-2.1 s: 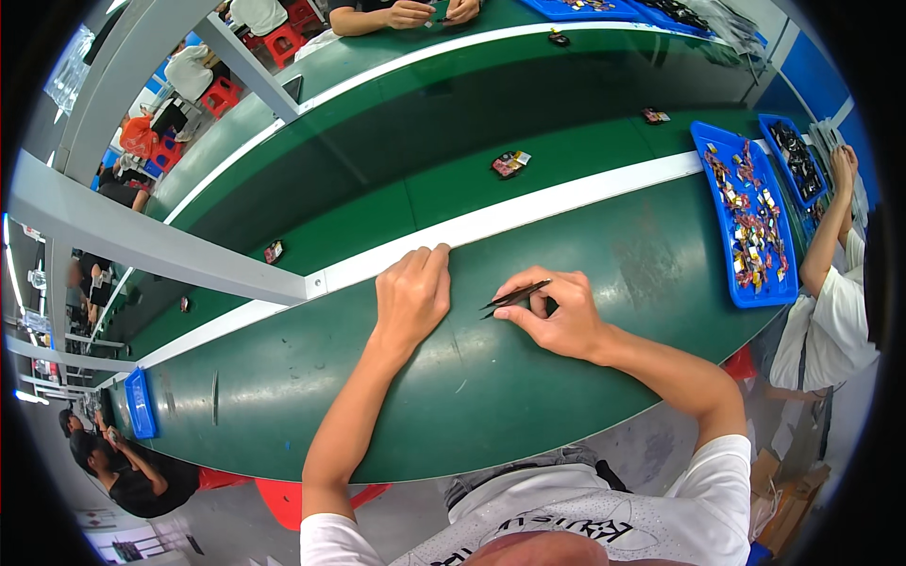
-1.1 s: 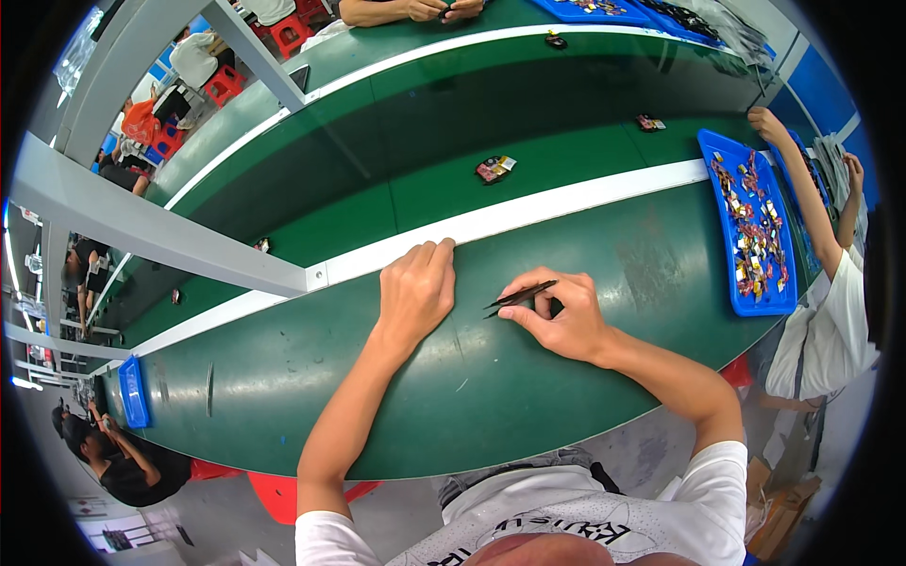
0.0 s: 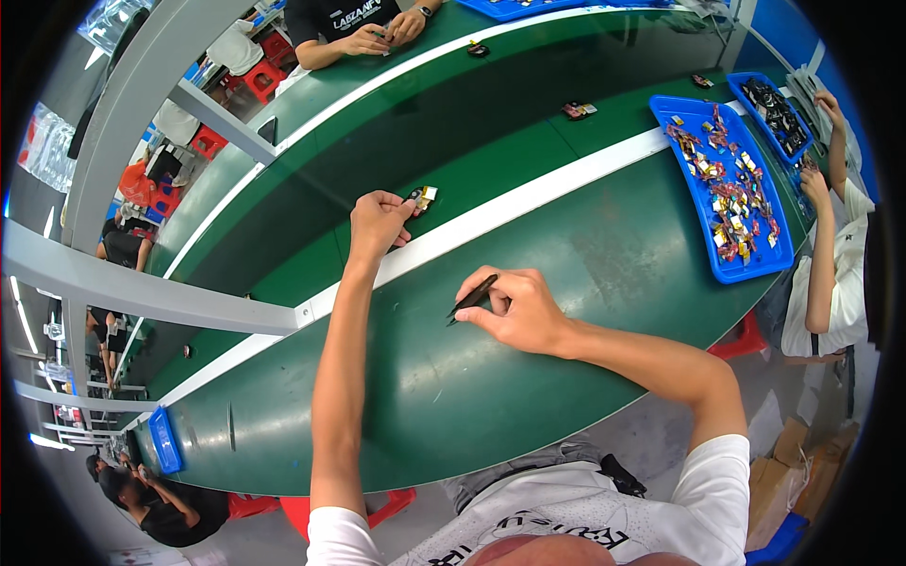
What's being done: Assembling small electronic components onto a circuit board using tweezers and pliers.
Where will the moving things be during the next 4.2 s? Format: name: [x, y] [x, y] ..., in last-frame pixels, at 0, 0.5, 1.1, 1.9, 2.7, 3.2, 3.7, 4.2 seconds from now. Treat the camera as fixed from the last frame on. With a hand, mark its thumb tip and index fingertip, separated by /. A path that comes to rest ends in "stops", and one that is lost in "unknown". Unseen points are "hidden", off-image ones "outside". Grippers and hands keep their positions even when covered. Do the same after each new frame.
black tweezers: [473, 296] [476, 295] [479, 293] [489, 295] [508, 259] stops
small black circuit board module with battery: [420, 200] [401, 221] [384, 270] [380, 280] [399, 299] stops
left hand: [411, 201]/[405, 208] [393, 214]/[394, 219] [408, 254]/[411, 237] [423, 259]/[427, 247] [454, 273]/[454, 258] stops

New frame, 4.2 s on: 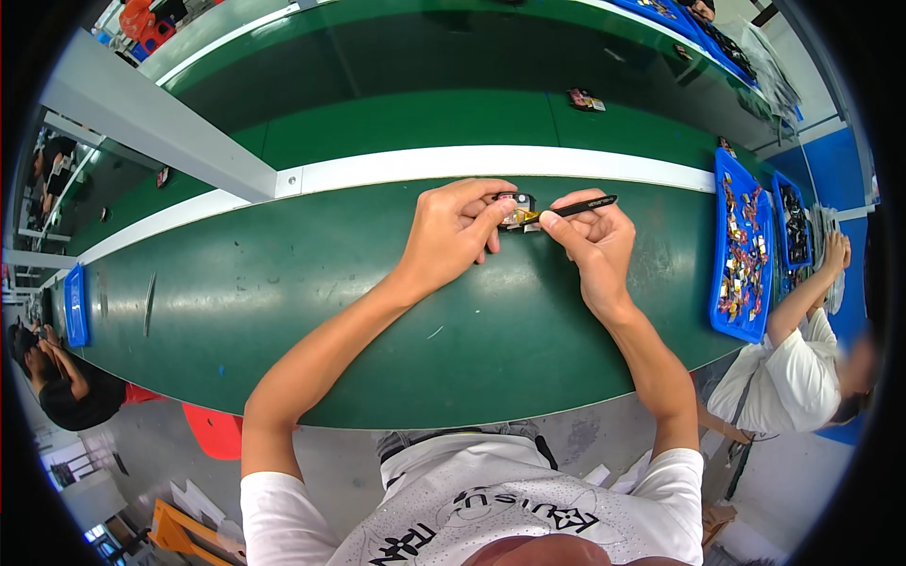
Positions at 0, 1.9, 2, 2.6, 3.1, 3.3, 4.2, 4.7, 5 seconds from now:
black tweezers: [571, 209] [567, 228] [568, 229] [561, 240] [550, 255] [548, 254] [526, 259] [513, 254] [516, 246]
small black circuit board module with battery: [518, 211] [516, 212] [517, 212] [513, 218] [509, 217] [507, 216] [389, 56] [338, 97] [338, 97]
small black circuit board module with battery: [586, 100] [586, 100] [586, 100] [586, 100] [586, 100] [586, 100] [586, 100] [437, 98] [436, 107]
left hand: [507, 204]/[509, 191] [503, 199]/[510, 193] [504, 199]/[511, 193] [502, 205]/[509, 198] [507, 214]/[509, 201] [504, 212]/[505, 202] [415, 56]/[404, 60] [455, 86]/[429, 89] [461, 101]/[446, 102]
right hand: [545, 216]/[555, 204] [538, 229]/[551, 218] [539, 230]/[552, 219] [529, 239]/[540, 231] [525, 246]/[532, 246] [525, 246]/[527, 246] [505, 251]/[515, 250] stops

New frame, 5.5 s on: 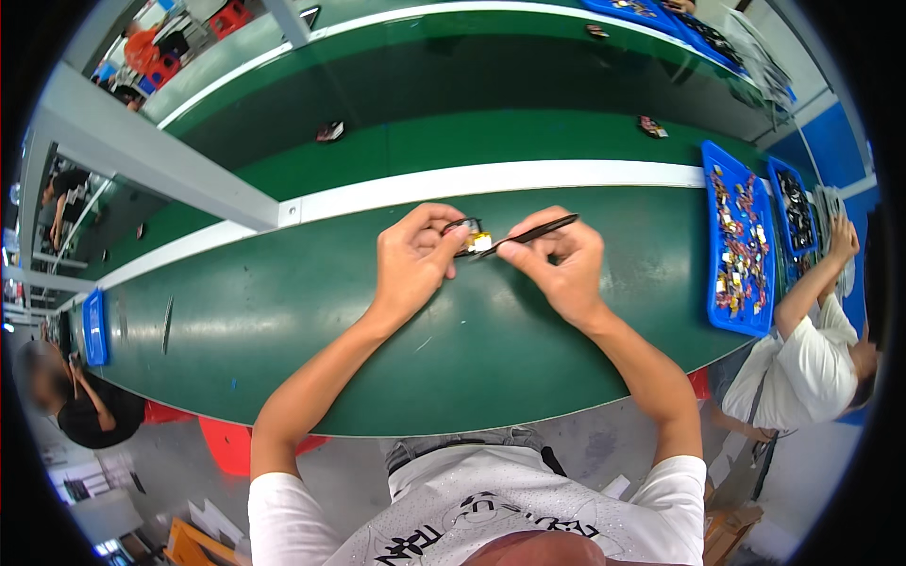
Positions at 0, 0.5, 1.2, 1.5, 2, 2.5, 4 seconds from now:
black tweezers: [528, 235] [529, 238] [530, 233] [522, 232] [520, 235] [520, 238] [536, 253]
small black circuit board module with battery: [470, 236] [468, 241] [471, 244] [475, 243] [504, 243] [502, 240] [475, 245]
left hand: [464, 229]/[460, 219] [467, 235]/[469, 226] [470, 242]/[471, 227] [463, 242]/[465, 227] [454, 237]/[460, 228] [459, 236]/[466, 228] [471, 238]/[482, 230]

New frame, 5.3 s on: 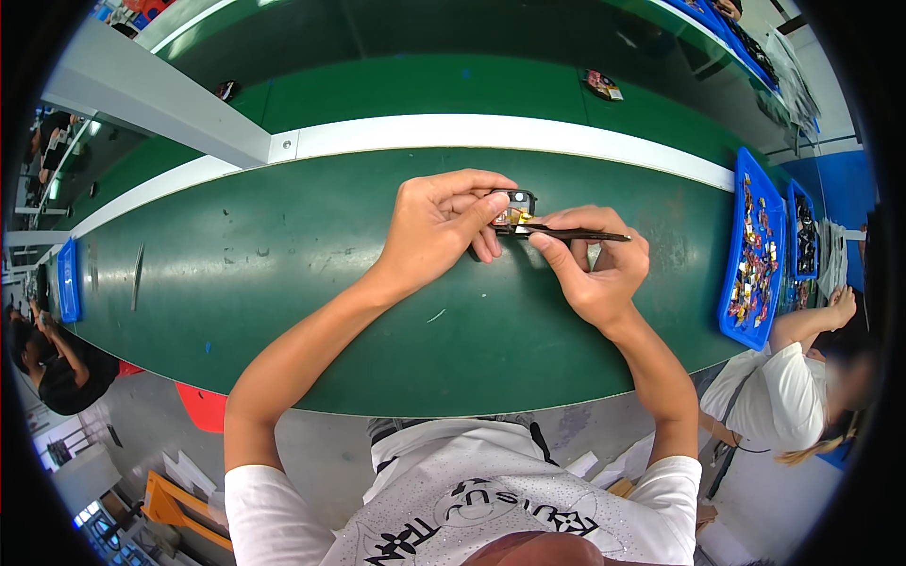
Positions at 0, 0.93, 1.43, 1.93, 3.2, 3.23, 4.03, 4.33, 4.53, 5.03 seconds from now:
black tweezers: [569, 233] [555, 269] [547, 268] [552, 239] [527, 224] [526, 224] [522, 241] [561, 221] stops
small black circuit board module with battery: [514, 211] [511, 219] [505, 217] [472, 179] [327, 63] stops
small black circuit board module with battery: [602, 85] [602, 85] [602, 85] [602, 85] [498, 69] [499, 69] [502, 199] [509, 212] stops
left hand: [502, 198]/[513, 190] [512, 214]/[517, 200] [508, 216]/[510, 200] [483, 178]/[484, 167] [477, 52]/[466, 51] [479, 52]/[468, 51] [451, 182]/[451, 179] [483, 202]/[483, 195] [483, 204]/[484, 199] [491, 209]/[490, 199]
right hand: [538, 232]/[553, 222] [536, 253]/[536, 252] [533, 253]/[529, 252] [528, 236]/[538, 232] [504, 223]/[521, 220] [505, 224]/[522, 221] [496, 253]/[508, 245] [538, 226]/[549, 217] stops

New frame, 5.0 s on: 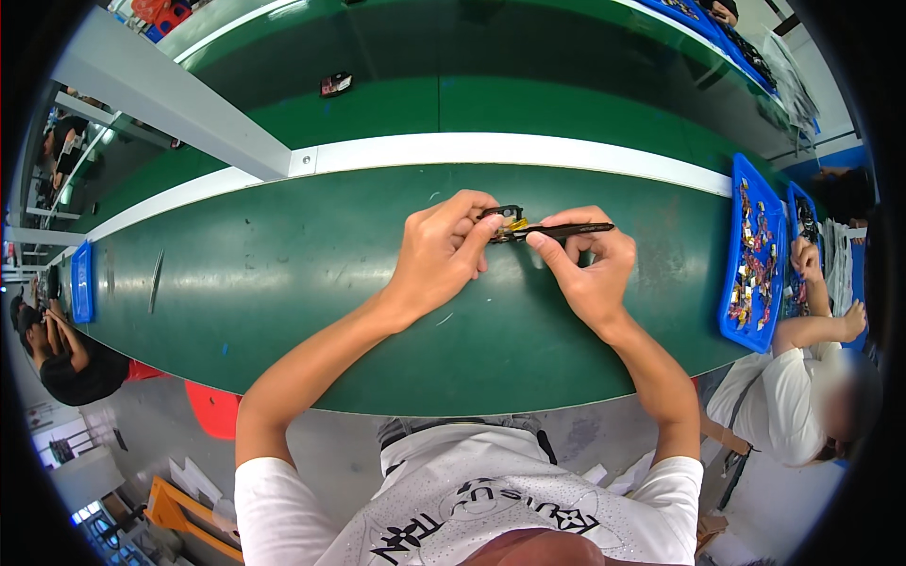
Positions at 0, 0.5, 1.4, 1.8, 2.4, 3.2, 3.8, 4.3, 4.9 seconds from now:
black tweezers: [555, 229] [557, 227] [560, 225] [565, 226] [561, 245] [560, 245] [556, 248] [558, 241] [554, 256]
right hand: [532, 234]/[547, 224] [533, 236]/[545, 224] [537, 234]/[548, 225] [538, 235]/[549, 224] [535, 245]/[548, 238] [534, 244]/[549, 238] [530, 245]/[544, 238] [533, 243]/[548, 232] [528, 253]/[536, 249]

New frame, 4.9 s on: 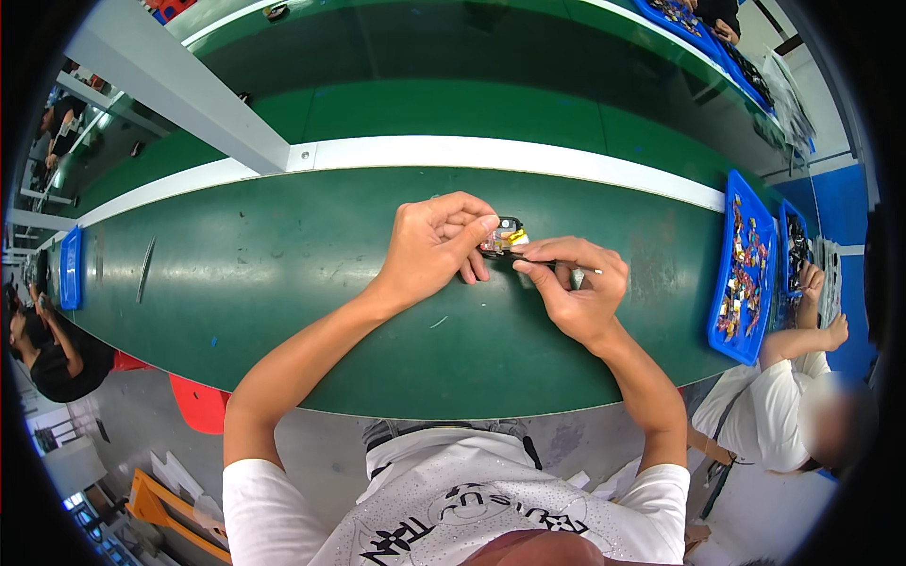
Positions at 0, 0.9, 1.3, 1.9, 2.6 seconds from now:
black tweezers: [549, 262] [528, 290] [572, 221] [577, 280] [597, 285]
small black circuit board module with battery: [505, 236] [518, 242] [463, 87] [434, 79] [434, 79]
left hand: [492, 220]/[495, 224] [494, 231]/[490, 224] [448, 88]/[438, 86] [509, 248]/[527, 195] [544, 305]/[546, 289]
right hand: [524, 258]/[532, 254] [518, 274]/[514, 276] [550, 216]/[562, 213] [546, 263]/[574, 263] [579, 297]/[604, 280]

